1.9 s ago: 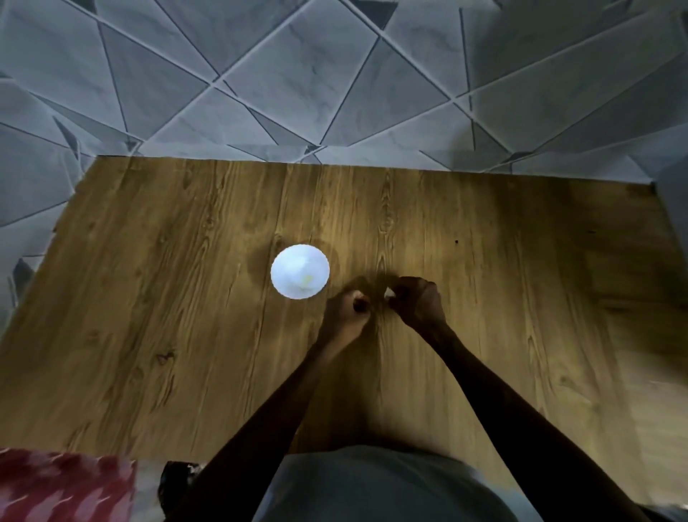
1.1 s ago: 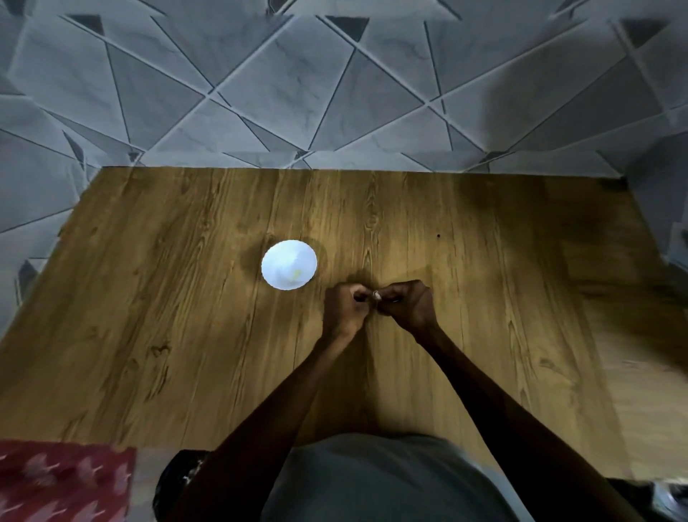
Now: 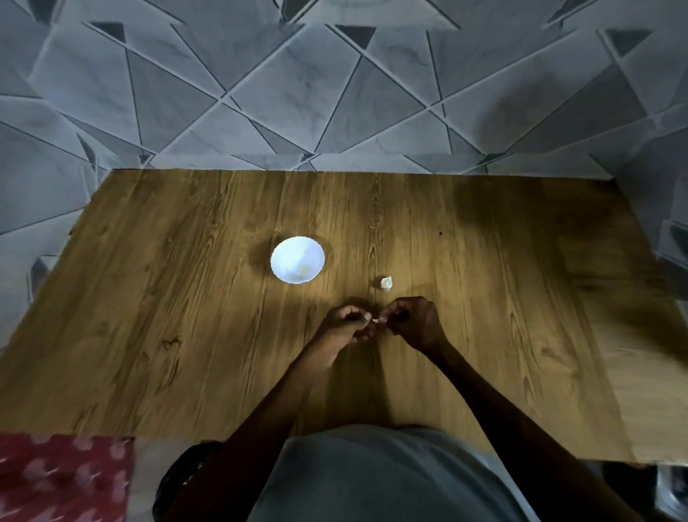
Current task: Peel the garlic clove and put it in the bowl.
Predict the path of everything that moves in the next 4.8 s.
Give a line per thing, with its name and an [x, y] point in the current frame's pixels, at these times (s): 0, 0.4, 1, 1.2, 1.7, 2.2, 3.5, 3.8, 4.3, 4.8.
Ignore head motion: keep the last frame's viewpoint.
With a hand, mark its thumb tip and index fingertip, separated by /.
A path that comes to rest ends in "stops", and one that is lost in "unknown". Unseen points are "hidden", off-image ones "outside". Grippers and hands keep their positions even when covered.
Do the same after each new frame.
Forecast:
small garlic clove: [374, 320] [373, 322] [371, 325] [370, 326] [362, 322] [364, 317] [374, 315] [367, 306] [370, 321] [367, 311]
left hand: [370, 318]/[372, 317] [353, 339]/[343, 307] [352, 337]/[346, 311] [363, 328]/[363, 324] [347, 333]/[356, 327] [353, 330]/[359, 319] [364, 312]/[370, 308] [360, 322]/[365, 312] [362, 319]/[366, 318] [361, 321]/[365, 312]
right hand: [382, 320]/[382, 319] [387, 325]/[393, 331] [385, 333]/[391, 329] [373, 323]/[377, 325] [371, 320]/[366, 320] [365, 321]/[363, 321] [374, 315]/[370, 316] [372, 299]/[369, 303] [379, 314]/[373, 311] [373, 308]/[370, 308]

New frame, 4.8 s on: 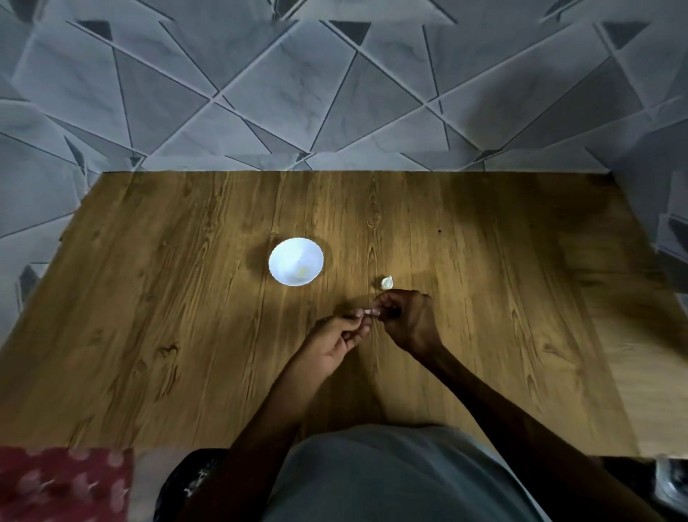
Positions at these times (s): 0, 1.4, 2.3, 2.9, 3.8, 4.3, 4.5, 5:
small garlic clove: [369, 312] [372, 294] [370, 303] [373, 300] [367, 300] stops
left hand: [363, 322]/[367, 314] [360, 321]/[361, 318] [368, 302]/[369, 302] stops
right hand: [375, 309]/[372, 310] [375, 303]/[372, 300] [372, 303]/[370, 299] [383, 301]/[377, 298] [370, 309]/[373, 301] [371, 303]/[373, 298] [372, 303]/[374, 301] [374, 304]/[377, 275]

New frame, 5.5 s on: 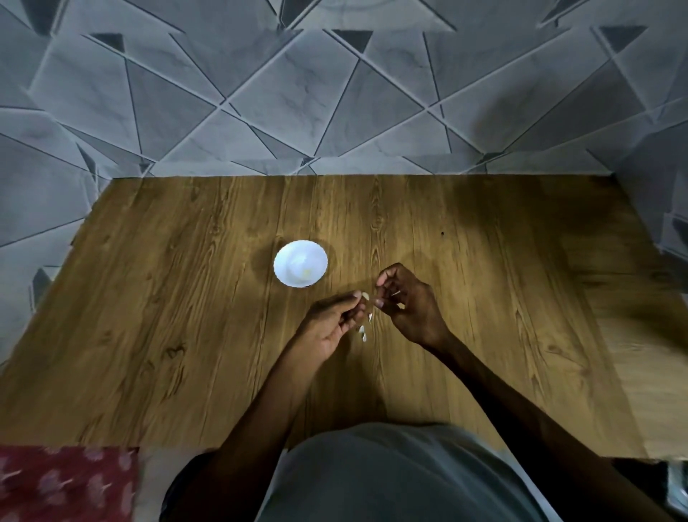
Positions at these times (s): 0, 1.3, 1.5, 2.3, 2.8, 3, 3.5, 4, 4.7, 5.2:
small garlic clove: [364, 296] [371, 311] [368, 311] [359, 310] [346, 309] stops
bits of papery garlic skin: [363, 334] [363, 334] [363, 334] [363, 334] [363, 334] [363, 333] [376, 340] [389, 347] stops
left hand: [361, 301]/[364, 297] [368, 311]/[369, 305] [366, 311]/[366, 306] [356, 313]/[351, 308] [344, 308]/[337, 306] [327, 318]/[328, 314] [325, 343]/[330, 336] [327, 348]/[334, 343] [331, 329]/[337, 325] [334, 336]/[341, 332]
right hand: [382, 300]/[381, 284] [384, 311]/[379, 311] [389, 315]/[381, 317] [388, 311]/[383, 319] [370, 321]/[368, 304] [366, 335]/[367, 331] [371, 347]/[371, 346] [406, 362]/[396, 333] [392, 330]/[378, 316] [407, 347]/[399, 325]

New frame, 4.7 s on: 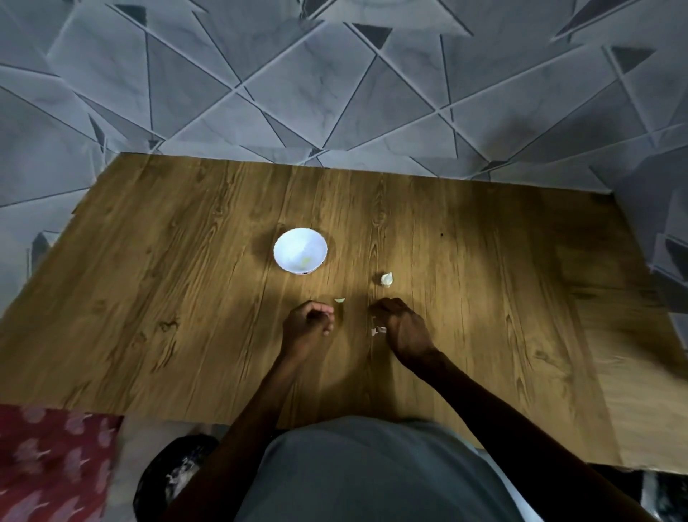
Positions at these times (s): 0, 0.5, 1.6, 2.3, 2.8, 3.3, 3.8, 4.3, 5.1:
bits of papery garlic skin: [378, 330] [378, 330] [362, 326] [341, 318] [302, 335] [298, 343] [317, 336] [306, 336] [320, 332]
left hand: [325, 316]/[331, 313] [328, 323]/[334, 320] [333, 319]/[344, 322] [338, 312]/[345, 310] [307, 318]/[321, 317] [302, 326]/[317, 324] [324, 318]/[339, 317] [312, 319]/[329, 317] [326, 316]/[343, 311]
right hand: [385, 323]/[372, 308] [398, 341]/[392, 318] [366, 326]/[358, 328] [354, 313]/[343, 312] [380, 336]/[376, 341] [361, 343]/[360, 324] [357, 321]/[347, 318] [384, 334]/[379, 340] [378, 342]/[376, 329]

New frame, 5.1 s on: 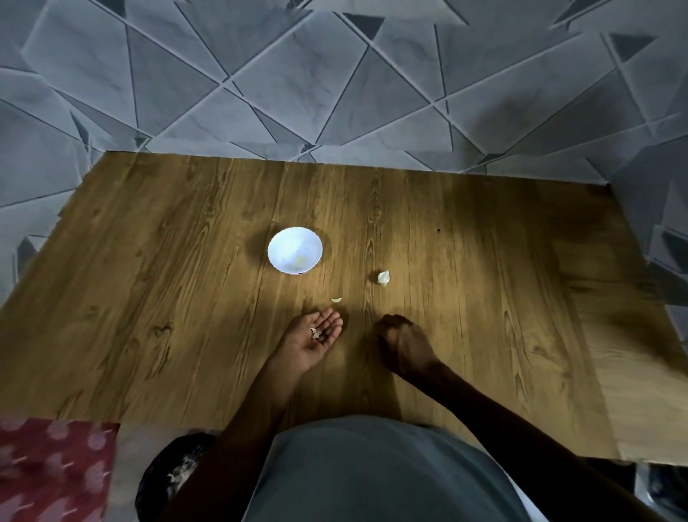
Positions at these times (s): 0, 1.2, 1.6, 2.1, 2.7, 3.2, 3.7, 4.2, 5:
bits of papery garlic skin: [316, 334] [314, 334] [256, 366] outside hidden hidden hidden hidden hidden
left hand: [322, 316]/[339, 312] [318, 315]/[336, 312] [256, 348]/[277, 338] [96, 515]/[102, 503] outside/[155, 496] outside/[127, 505] [34, 483]/[56, 468] [292, 326]/[298, 322] [297, 252]/[303, 255]
right hand: [375, 341]/[373, 328] [367, 305]/[356, 303] [294, 340]/[288, 345] [69, 506]/[44, 517] [146, 511]/[154, 506] [136, 498]/[147, 489] [75, 463]/[77, 449] [324, 316]/[319, 310] [361, 289]/[352, 285]

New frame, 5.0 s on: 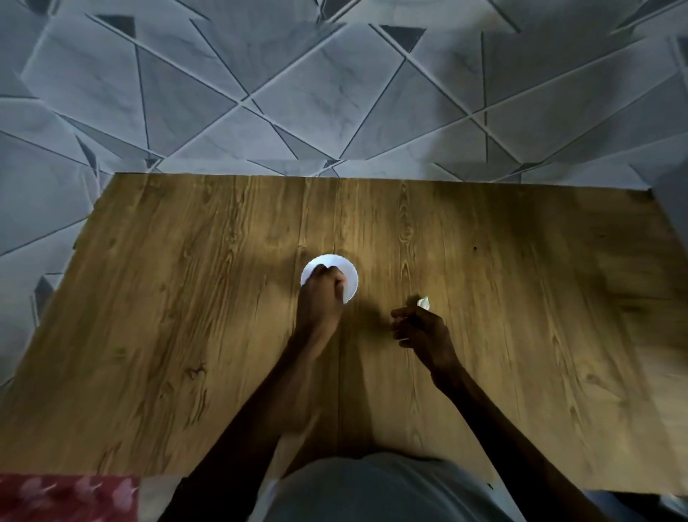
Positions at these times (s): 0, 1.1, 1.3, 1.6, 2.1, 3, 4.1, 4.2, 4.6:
partial white garlic bulb: [424, 305] [415, 307] [414, 313] [418, 318] [421, 309] [426, 311] stops
small garlic clove: hidden hidden hidden hidden [404, 332] [419, 348] stops
left hand: [334, 286]/[340, 288] [405, 307]/[403, 296] [411, 315]/[407, 307] [419, 319]/[414, 316] [398, 315]/[403, 313] [402, 344]/[396, 336] [409, 353]/[406, 344] [414, 351]/[414, 347] [412, 352]/[415, 353]
right hand: [404, 323]/[394, 319] [415, 303]/[416, 304] [413, 315]/[414, 312] [419, 322]/[416, 320] [419, 307]/[419, 309] [419, 345]/[422, 352] [427, 348]/[429, 349] [425, 346]/[424, 347] [422, 349]/[420, 350]

